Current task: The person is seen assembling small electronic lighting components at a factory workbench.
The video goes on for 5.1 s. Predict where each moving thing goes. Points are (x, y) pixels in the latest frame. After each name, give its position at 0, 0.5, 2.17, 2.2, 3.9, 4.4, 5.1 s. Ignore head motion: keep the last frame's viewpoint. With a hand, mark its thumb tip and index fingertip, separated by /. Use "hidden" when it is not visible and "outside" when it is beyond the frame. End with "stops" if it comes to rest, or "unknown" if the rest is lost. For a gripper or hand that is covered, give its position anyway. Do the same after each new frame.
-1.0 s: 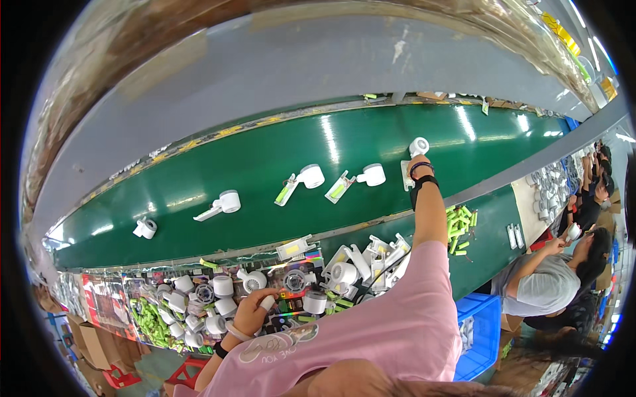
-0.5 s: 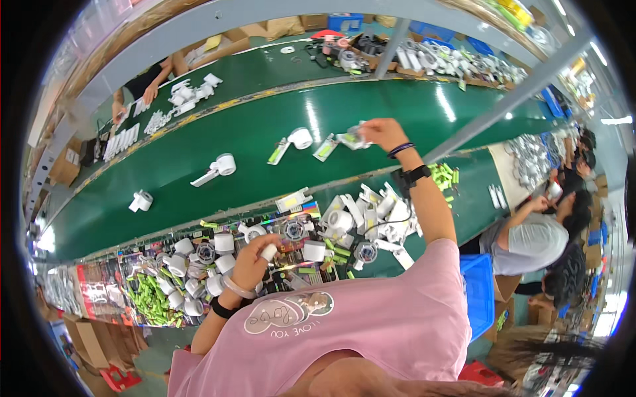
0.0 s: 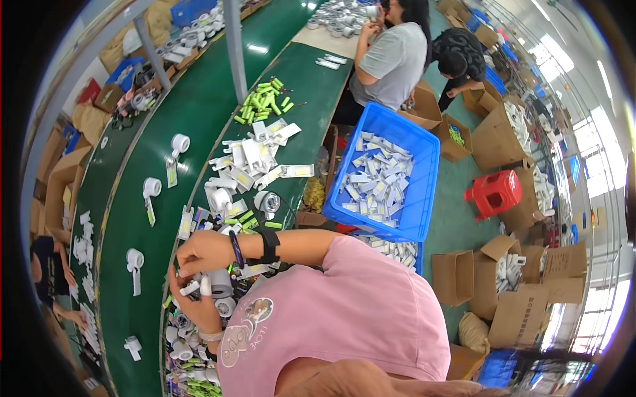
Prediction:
white handheld fan assembly with green battery: (194, 286) (194, 281) (173, 326) (174, 327) (168, 185) (160, 188) (160, 188)
left hand: (205, 280)/(170, 268) (200, 285)/(188, 275) (198, 317)/(171, 298) (198, 318)/(171, 298) (214, 299)/(205, 286) (215, 298)/(207, 285) (243, 304)/(239, 290)
right hand: (185, 276)/(190, 270) (217, 276)/(211, 272) (197, 304)/(186, 307) (197, 304)/(186, 307) (171, 170)/(171, 168) (165, 159)/(164, 152) (207, 159)/(206, 142)

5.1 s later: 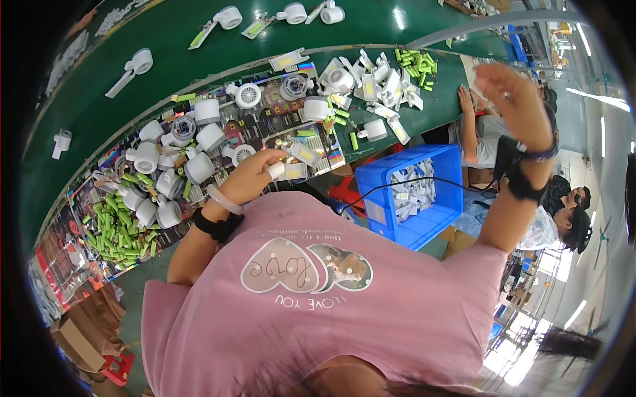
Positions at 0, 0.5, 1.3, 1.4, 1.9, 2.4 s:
white handle cover with yellow LED strip: (302, 153) (302, 153) (277, 153) (274, 151) (286, 152) (298, 153)
white LED handle cover: (293, 172) (293, 172) (283, 166) (282, 165) (282, 163) (284, 160)
left hand: (275, 174)/(282, 158) (278, 188)/(275, 179) (295, 176)/(265, 155) (295, 174)/(266, 153) stops
right hand: (469, 82)/(467, 71) (358, 136)/(362, 118) (280, 164)/(278, 162) (279, 163)/(278, 161) (281, 161)/(280, 156) (363, 172)/(363, 171)

